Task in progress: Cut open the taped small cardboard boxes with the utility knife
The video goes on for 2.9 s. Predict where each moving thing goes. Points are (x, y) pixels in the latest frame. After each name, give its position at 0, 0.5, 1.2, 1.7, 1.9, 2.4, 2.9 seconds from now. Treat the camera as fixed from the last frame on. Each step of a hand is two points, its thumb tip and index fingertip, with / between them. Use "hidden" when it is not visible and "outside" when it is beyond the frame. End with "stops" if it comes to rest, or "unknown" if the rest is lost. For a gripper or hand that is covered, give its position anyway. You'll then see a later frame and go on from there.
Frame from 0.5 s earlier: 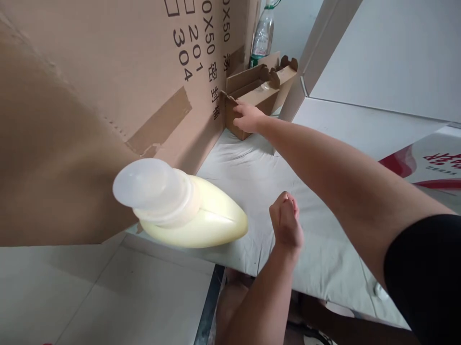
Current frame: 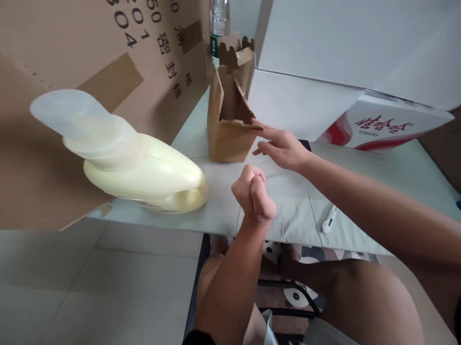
small brown cardboard box: (230, 117) (323, 215) (331, 189) (319, 189) (313, 189) stops
left hand: (252, 172)/(259, 190) (272, 146)/(274, 138) (280, 162)/(286, 150) (262, 163)/(270, 157) (246, 163)/(267, 160) (260, 153)/(268, 147) (265, 153)/(271, 144)
right hand: (256, 144)/(244, 137) (386, 267)/(366, 272) (360, 239)/(375, 216) (347, 228)/(342, 213) (348, 227)/(343, 216) stops

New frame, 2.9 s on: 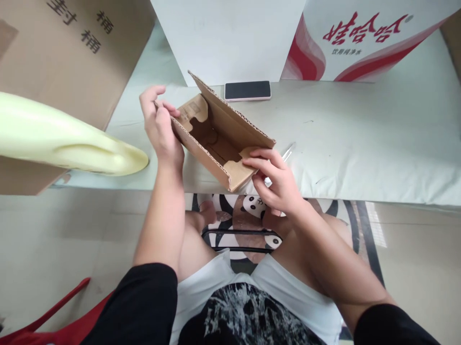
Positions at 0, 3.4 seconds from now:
left hand: (161, 104)/(161, 92) (189, 121)/(187, 98)
right hand: (259, 175)/(241, 165) (260, 165)/(243, 160)

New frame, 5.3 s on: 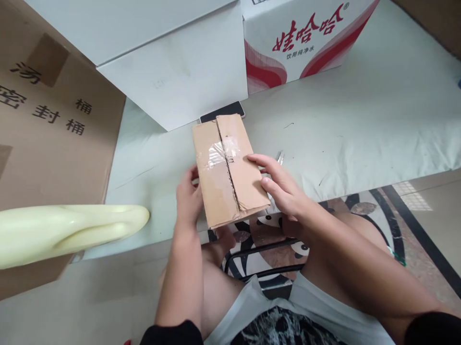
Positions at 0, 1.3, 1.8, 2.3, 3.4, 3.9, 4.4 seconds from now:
small brown cardboard box: (228, 171) (214, 179) (208, 181) (209, 181) (217, 173) (236, 188) (239, 195)
white utility knife: (279, 162) (279, 162) (279, 162) (279, 162) (277, 171) (307, 162) (260, 183)

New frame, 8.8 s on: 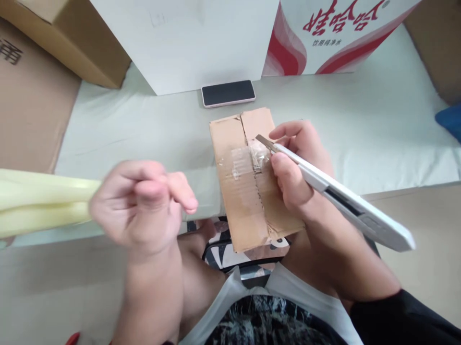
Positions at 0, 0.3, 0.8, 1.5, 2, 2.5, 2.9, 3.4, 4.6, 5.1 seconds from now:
small brown cardboard box: (254, 180) (254, 178) (256, 182) (255, 181) (254, 183) (254, 182) (251, 181) (238, 175) (237, 177) (242, 179)
white utility knife: (339, 195) (344, 197) (333, 195) (316, 192) (329, 197) (358, 194) (345, 191) (314, 259) (344, 257) (339, 258)
right hand: (268, 154)/(264, 146) (270, 155)/(271, 151) (264, 162)/(264, 156) (261, 164)/(258, 161) (262, 173)/(261, 171) (276, 181)/(271, 185) (295, 162)/(285, 150) (253, 290)/(247, 237) (286, 263)/(283, 244) (277, 265)/(270, 240)

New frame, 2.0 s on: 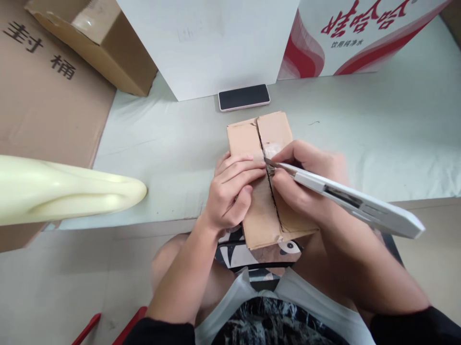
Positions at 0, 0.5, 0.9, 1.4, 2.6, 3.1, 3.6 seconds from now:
small brown cardboard box: (269, 182) (269, 182) (265, 180) (255, 174) (254, 176) (259, 177) (260, 174)
white utility knife: (346, 198) (377, 196) (364, 192) (329, 256) (360, 253) (355, 254) (357, 234)
left hand: (250, 186)/(266, 178) (247, 186)/(256, 178) (238, 185)/(256, 180) (233, 193)/(244, 164) (238, 187)/(253, 167) (249, 186)/(263, 142) (254, 185)/(264, 145)
right hand: (277, 173)/(276, 171) (291, 181)/(286, 184) (311, 163)/(301, 151) (268, 277)/(262, 232) (301, 254)/(297, 239) (293, 254)/(285, 235) (293, 235)/(289, 222)

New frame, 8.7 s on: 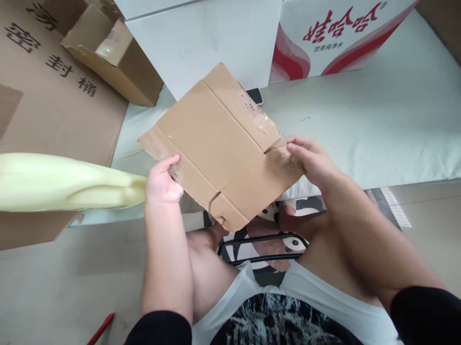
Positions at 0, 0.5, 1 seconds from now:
small brown cardboard box: (220, 149) (240, 133) (360, 174)
left hand: (179, 156)/(176, 152) (184, 156)/(185, 151) (234, 326)/(237, 284)
right hand: (283, 145)/(282, 149) (285, 184)/(290, 179) (431, 285)/(412, 267)

